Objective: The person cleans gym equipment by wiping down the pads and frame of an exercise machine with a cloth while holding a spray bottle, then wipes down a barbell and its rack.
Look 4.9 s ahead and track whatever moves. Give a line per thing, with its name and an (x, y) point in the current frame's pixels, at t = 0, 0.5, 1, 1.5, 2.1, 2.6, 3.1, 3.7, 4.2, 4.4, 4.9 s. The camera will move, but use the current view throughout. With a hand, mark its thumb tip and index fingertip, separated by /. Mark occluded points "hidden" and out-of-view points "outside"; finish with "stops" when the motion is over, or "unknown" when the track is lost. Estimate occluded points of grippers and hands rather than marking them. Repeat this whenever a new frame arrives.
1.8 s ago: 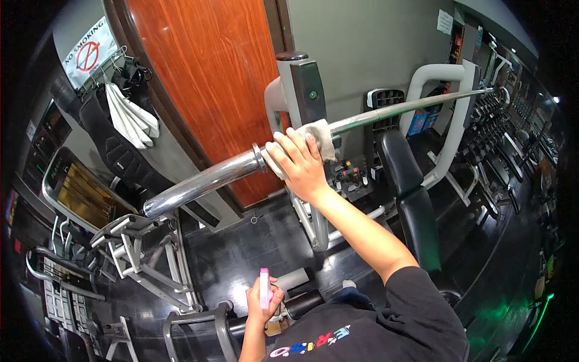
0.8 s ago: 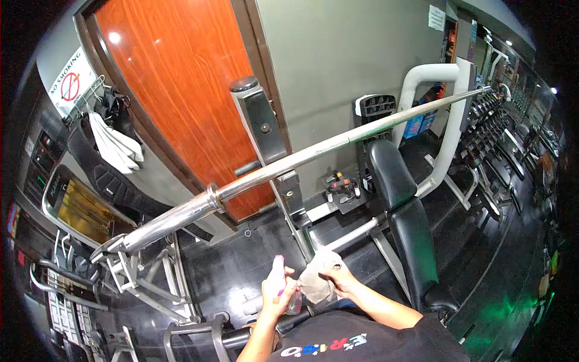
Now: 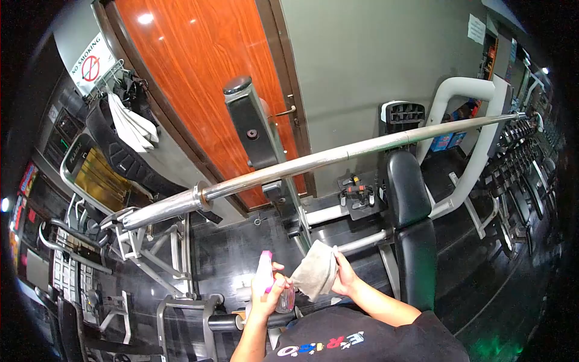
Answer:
grey cleaning cloth: (316, 271) (332, 252) (337, 254) (382, 195) (278, 177) (333, 133) (248, 151) (225, 94) (268, 157) (302, 100) (242, 143)
spray bottle with pink nozzle: (272, 281) (275, 255) (267, 243) (266, 267) (246, 287) (234, 293) (226, 294) (230, 297) (225, 304) (228, 304) (233, 303)
left hand: (283, 279)/(279, 267) (285, 250)/(280, 236) (271, 230)/(272, 225) (271, 259)/(270, 250) (253, 285)/(254, 274) (240, 291)/(243, 281) (234, 293)/(237, 285) (240, 298)/(242, 287) (234, 305)/(237, 296) (236, 305)/(239, 296) (239, 309)/(245, 294)
right hand: (335, 248)/(313, 252) (343, 245)/(330, 239) (345, 247)/(337, 239) (406, 193)/(387, 175) (249, 207)/(248, 187) (351, 104)/(344, 104) (251, 151)/(248, 144) (232, 95)/(229, 91) (261, 145)/(263, 142) (324, 59)/(315, 59) (234, 178)/(231, 174)

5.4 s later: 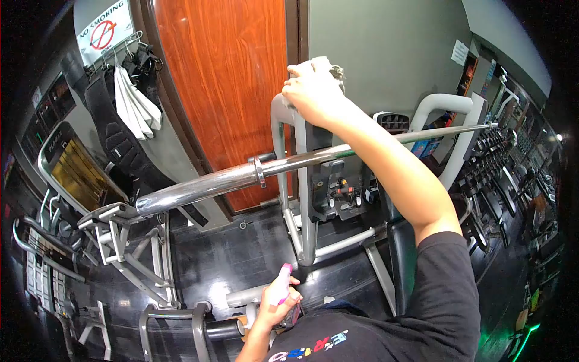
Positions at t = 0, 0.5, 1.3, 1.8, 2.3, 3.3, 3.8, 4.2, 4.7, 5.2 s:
grey cleaning cloth: (321, 72) (299, 118) (372, 277) (366, 262) (363, 214) (325, 182) (345, 215) (327, 185) (332, 206) (363, 230)
spray bottle with pink nozzle: (286, 291) (282, 300) (320, 270) (323, 248) (320, 267) (280, 287) (279, 289) (287, 289) (292, 289) (328, 238)
left hand: (298, 293)/(296, 281) (296, 303)/(293, 290) (332, 267)/(328, 256) (333, 238)/(314, 221) (332, 259)/(323, 254) (295, 285)/(288, 277) (293, 289)/(287, 280) (302, 287)/(295, 280) (307, 288)/(300, 280) (353, 239)/(335, 229)
right hand: (298, 98)/(296, 96) (294, 153)/(295, 147) (384, 254)/(374, 256) (369, 252)/(363, 246) (366, 210)/(364, 200) (326, 195)/(320, 179) (347, 214)/(338, 210) (332, 199)/(323, 185) (341, 209)/(333, 203) (367, 221)/(362, 214)

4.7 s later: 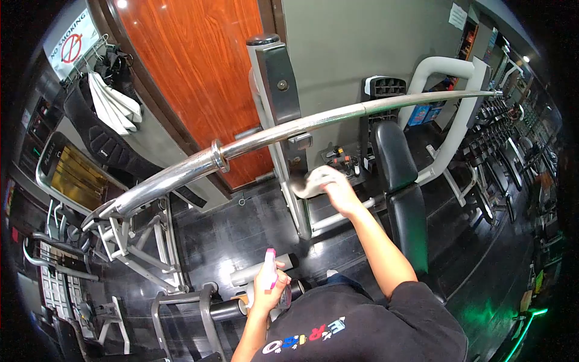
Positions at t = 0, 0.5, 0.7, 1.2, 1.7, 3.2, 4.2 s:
grey cleaning cloth: (310, 184) (348, 209) (350, 202) (303, 154) (319, 173) (372, 164) (286, 171)
spray bottle with pink nozzle: (271, 275) (298, 224) (297, 215) (281, 253) (253, 278) (242, 278) (246, 282)
left hand: (285, 275)/(281, 264) (326, 225)/(308, 213) (324, 215)/(306, 204) (299, 251)/(288, 244) (267, 276)/(262, 272) (256, 280)/(252, 270) (260, 284)/(256, 275)
right hand: (321, 186)/(311, 180) (353, 199)/(346, 191) (354, 195)/(349, 190) (292, 176)/(279, 159) (327, 174)/(324, 162) (401, 148)/(396, 134) (284, 195)/(287, 194)

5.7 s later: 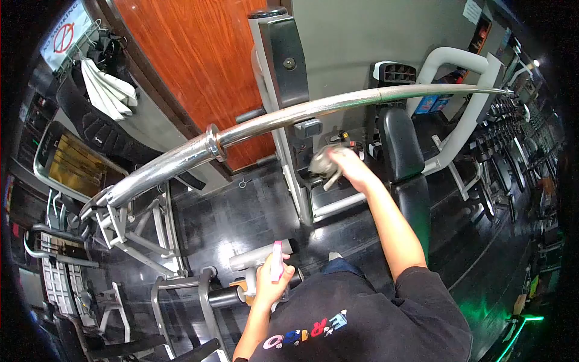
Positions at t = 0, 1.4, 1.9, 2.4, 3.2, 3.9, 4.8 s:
grey cleaning cloth: (326, 164) (310, 199) (358, 185) (340, 194) (301, 124) (322, 165) (328, 154)
spray bottle with pink nozzle: (277, 264) (317, 240) (335, 218) (334, 217) (336, 229) (326, 238) (310, 260)
left hand: (293, 267)/(287, 258) (332, 235)/(318, 232) (351, 219)/(331, 213) (349, 211)/(332, 212) (353, 220)/(331, 222) (344, 229)/(321, 230) (326, 255)/(312, 249)
right hand: (329, 152)/(323, 153) (322, 180)/(316, 181) (366, 172)/(359, 171) (343, 182)/(334, 183) (302, 139)/(298, 124) (325, 186)/(317, 172) (334, 168)/(327, 161)

